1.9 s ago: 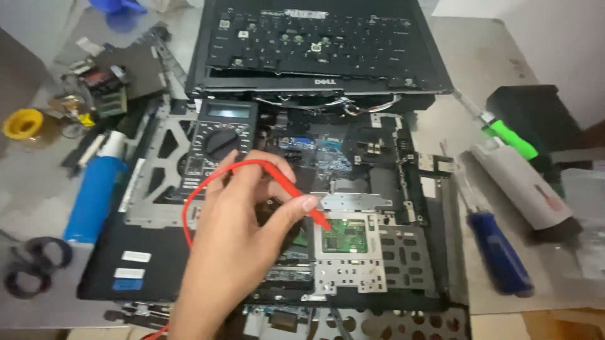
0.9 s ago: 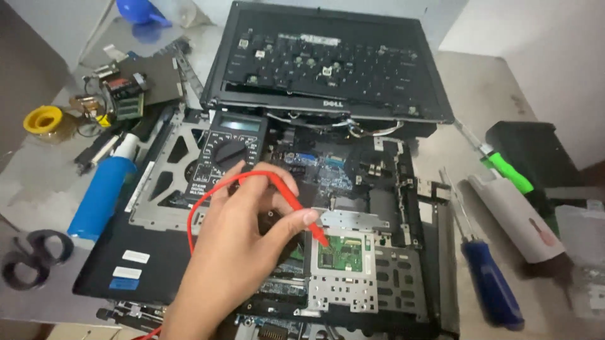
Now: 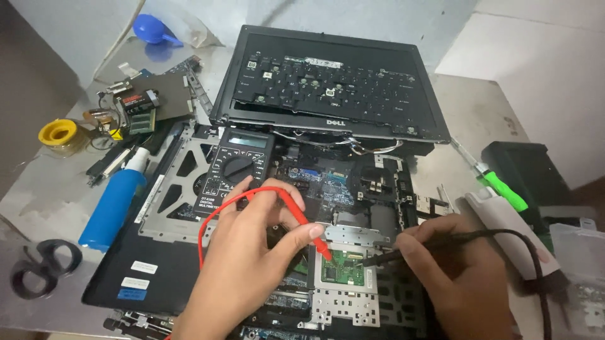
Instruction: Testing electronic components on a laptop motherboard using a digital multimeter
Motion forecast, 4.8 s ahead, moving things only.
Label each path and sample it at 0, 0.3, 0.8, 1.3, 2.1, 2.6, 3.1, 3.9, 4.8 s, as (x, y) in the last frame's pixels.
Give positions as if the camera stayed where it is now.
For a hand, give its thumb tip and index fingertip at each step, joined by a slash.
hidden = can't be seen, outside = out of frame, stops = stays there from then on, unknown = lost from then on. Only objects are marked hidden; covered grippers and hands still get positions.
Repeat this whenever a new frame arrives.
left hand: (319, 227)/(300, 217) (318, 226)/(293, 229) (317, 226)/(298, 218) (318, 226)/(299, 217) (315, 226)/(295, 223) (317, 227)/(298, 214) (321, 229)/(295, 226) (327, 233)/(303, 238) (327, 232)/(299, 236)

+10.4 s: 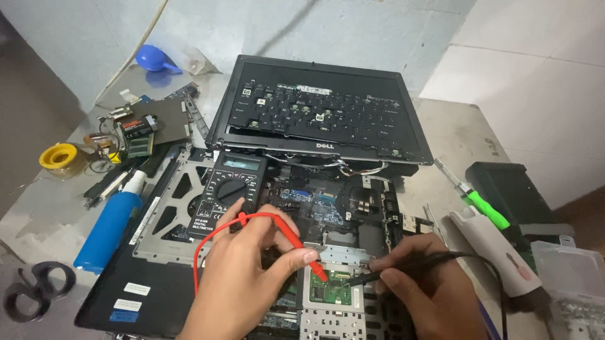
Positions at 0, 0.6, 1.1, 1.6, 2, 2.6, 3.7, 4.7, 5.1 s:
right hand: (387, 270)/(393, 261) (385, 269)/(393, 261) (385, 270)/(391, 260) (384, 270)/(391, 254) (385, 269)/(388, 247) stops

